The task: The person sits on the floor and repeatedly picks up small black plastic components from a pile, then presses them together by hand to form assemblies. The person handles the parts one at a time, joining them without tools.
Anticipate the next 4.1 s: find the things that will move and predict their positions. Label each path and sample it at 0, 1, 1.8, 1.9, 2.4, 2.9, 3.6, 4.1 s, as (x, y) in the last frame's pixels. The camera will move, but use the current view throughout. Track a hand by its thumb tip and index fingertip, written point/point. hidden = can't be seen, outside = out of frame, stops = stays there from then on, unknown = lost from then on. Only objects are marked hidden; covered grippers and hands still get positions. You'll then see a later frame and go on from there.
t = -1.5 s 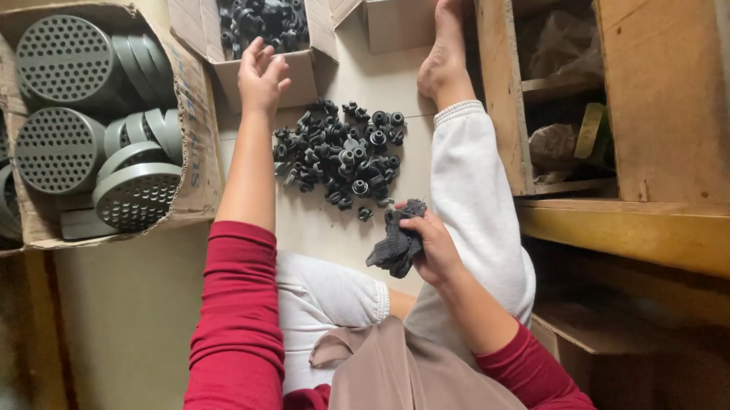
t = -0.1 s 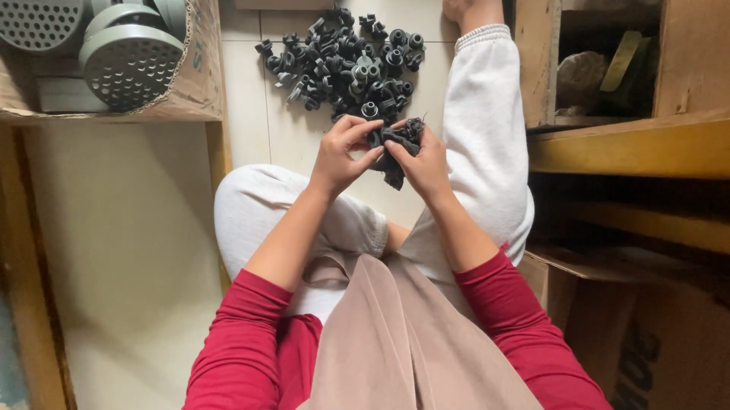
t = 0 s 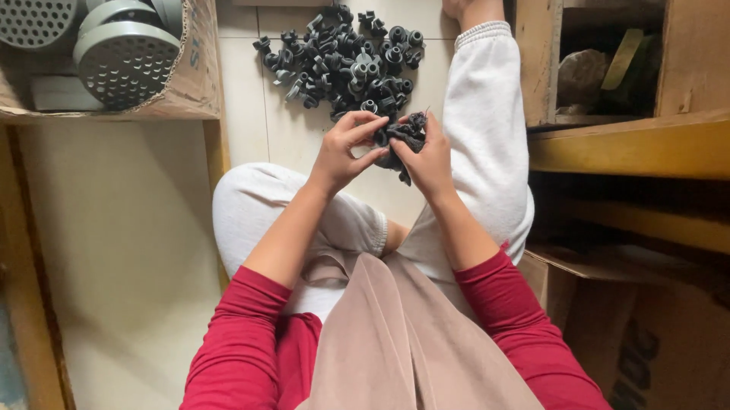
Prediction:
small black plastic fitting: (382, 137) (384, 136) (383, 128) (385, 131) (385, 137) (379, 129) (374, 117) (384, 127)
left hand: (388, 149)/(386, 116) (388, 147)/(382, 127) (383, 139)/(379, 116) (389, 143)/(384, 120) (391, 146)/(385, 127) (384, 141)/(378, 117) (369, 122)/(369, 97) (385, 140)/(387, 111)
right hand: (394, 140)/(402, 121) (395, 141)/(396, 133) (396, 134)/(399, 124) (398, 133)/(399, 123) (399, 136)/(407, 134) (400, 134)/(405, 125) (377, 153)/(383, 144) (396, 134)/(402, 129)

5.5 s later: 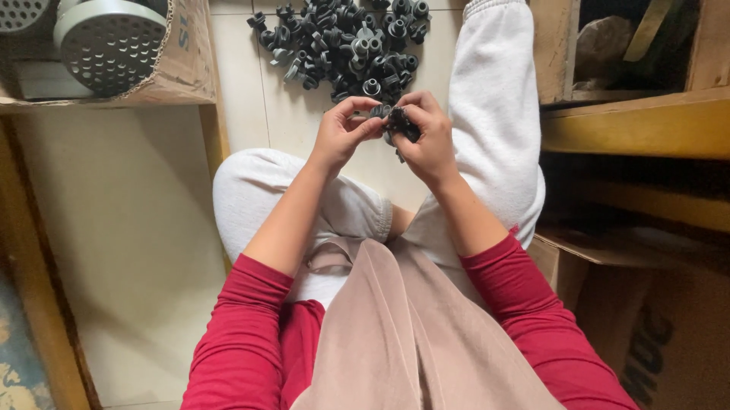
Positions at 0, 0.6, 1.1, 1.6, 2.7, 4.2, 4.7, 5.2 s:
small black plastic fitting: (382, 113) (364, 97) (384, 112) (384, 115) (373, 106) (390, 116) (390, 118) (385, 111)
left hand: (382, 120)/(380, 105) (369, 105)/(356, 83) (382, 120)/(375, 107) (381, 122)/(374, 115) (367, 109)/(361, 97) (388, 128)/(387, 103) (388, 130)/(386, 104) (384, 124)/(381, 100)
right hand: (392, 126)/(385, 120) (384, 131)/(388, 127) (401, 105)/(399, 101) (393, 115)/(388, 103) (382, 122)/(381, 113) (398, 107)/(398, 100) (398, 105)/(398, 100) (390, 111)/(390, 107)

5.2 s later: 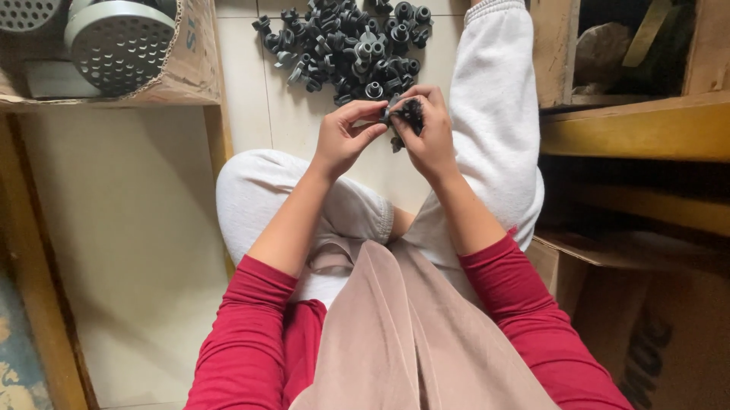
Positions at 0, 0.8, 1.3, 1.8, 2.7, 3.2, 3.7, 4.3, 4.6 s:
dark grey cloth rag: (408, 118) (387, 148) (405, 125) (402, 122) (398, 140) (418, 114) (407, 123) (405, 125) (408, 119)
small black plastic fitting: (389, 114) (380, 101) (386, 113) (378, 112) (384, 121) (377, 103) (376, 107) (380, 114) (382, 118)
left hand: (387, 126)/(385, 103) (378, 113)/(372, 87) (388, 122)/(383, 106) (380, 122)/(369, 105) (392, 133)/(379, 113) (378, 118)/(369, 96) (374, 121)/(370, 94) (374, 122)/(374, 98) (378, 125)/(379, 100)
right hand: (394, 114)/(394, 109) (382, 125)/(385, 120) (397, 111)/(403, 107) (391, 118)/(394, 112) (397, 119)/(394, 121) (404, 106)/(406, 96) (389, 116)/(388, 111) (390, 114)/(385, 112) (395, 109)/(392, 108)

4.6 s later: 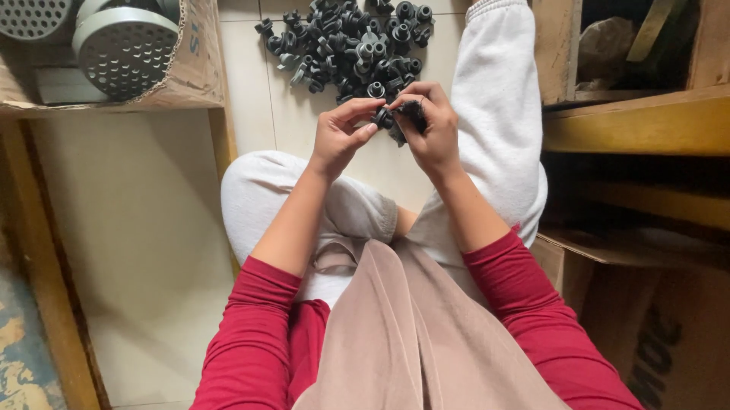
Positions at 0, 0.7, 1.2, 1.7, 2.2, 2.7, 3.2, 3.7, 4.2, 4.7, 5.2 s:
dark grey cloth rag: (409, 118) (402, 109) (406, 118) (403, 123) (403, 124) (406, 117) (398, 120) (408, 131) (415, 115) (418, 121) (427, 117)
small black plastic fitting: (383, 117) (380, 114) (384, 119) (381, 115) (378, 107) (381, 107) (371, 107) outside hidden hidden hidden
left hand: (379, 125)/(381, 100) (376, 119)/(376, 97) (384, 124)/(382, 104) (380, 119)/(379, 99) (379, 118)/(370, 95) (376, 111)/(376, 95) (367, 105)/(369, 90) outside (345, 31)/(336, 12) (351, 115)/(350, 105) (374, 114)/(362, 97)
right hand: (396, 109)/(393, 107) (391, 115)/(386, 113) (394, 110)/(390, 112) (394, 117)/(389, 111) (382, 117)/(387, 111) (398, 105)/(397, 94) (377, 123)/(386, 113) (412, 111)/(416, 105) (412, 117)/(417, 102) (427, 112)/(427, 101) (427, 107)/(428, 90)

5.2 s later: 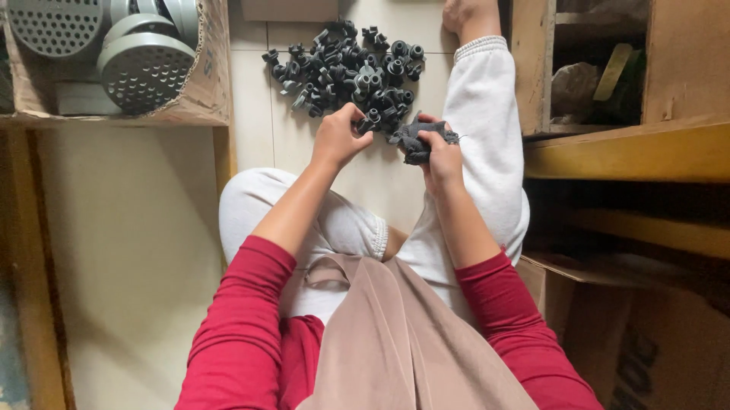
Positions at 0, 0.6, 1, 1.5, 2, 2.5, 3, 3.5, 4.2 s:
dark grey cloth rag: (421, 140) (414, 140) (412, 140) (411, 144) (423, 137) (388, 161) (411, 147) (416, 139) (418, 139)
small black plastic fitting: (362, 125) (386, 131) (385, 129) (389, 138) (391, 130) (385, 118) (379, 115) (389, 122) (392, 125)
left hand: (371, 136)/(361, 120) (383, 136)/(385, 118) (384, 138)/(383, 124) (386, 146)/(388, 136) (388, 138)/(385, 128) (380, 126)/(377, 116) (374, 123)/(372, 111) (382, 130)/(384, 120) (384, 130)/(393, 126)
right hand: (420, 131)/(421, 115) (408, 129)/(408, 112) (395, 133)/(398, 124) (401, 140)/(407, 134) (414, 122)/(420, 117) (370, 159)/(374, 150) (400, 140)/(408, 122) (394, 126)/(404, 110) (398, 132)/(401, 125)

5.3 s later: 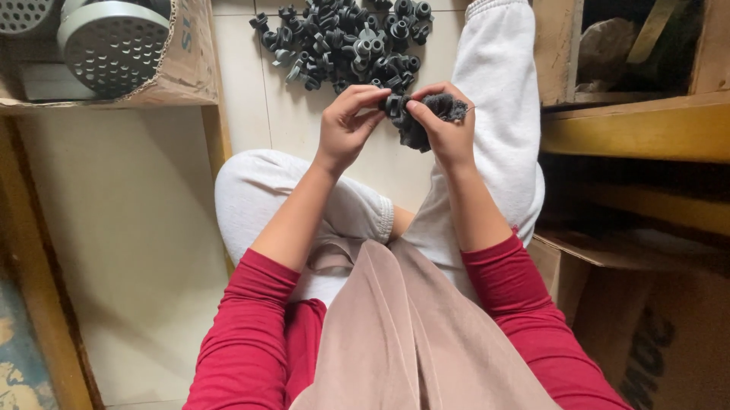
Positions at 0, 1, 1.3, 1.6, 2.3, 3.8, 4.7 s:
dark grey cloth rag: (427, 118) (398, 147) (430, 121) (427, 124) (432, 115) (415, 128) (412, 115)
small black plastic fitting: (394, 106) (378, 91) (381, 101) (387, 108) (382, 102) (390, 103) (391, 113)
left hand: (385, 111)/(387, 90) (370, 99)/(368, 82) (374, 106)/(375, 87) (378, 111)/(385, 96) (373, 105)/(378, 93) (382, 109)/(390, 98) (393, 122)/(394, 110)
right hand: (405, 102)/(412, 95) (382, 142)/(381, 136) (414, 103)/(411, 90) (406, 108)/(397, 108) (422, 105)/(411, 99) (398, 116)/(400, 111) (396, 95)/(394, 104)

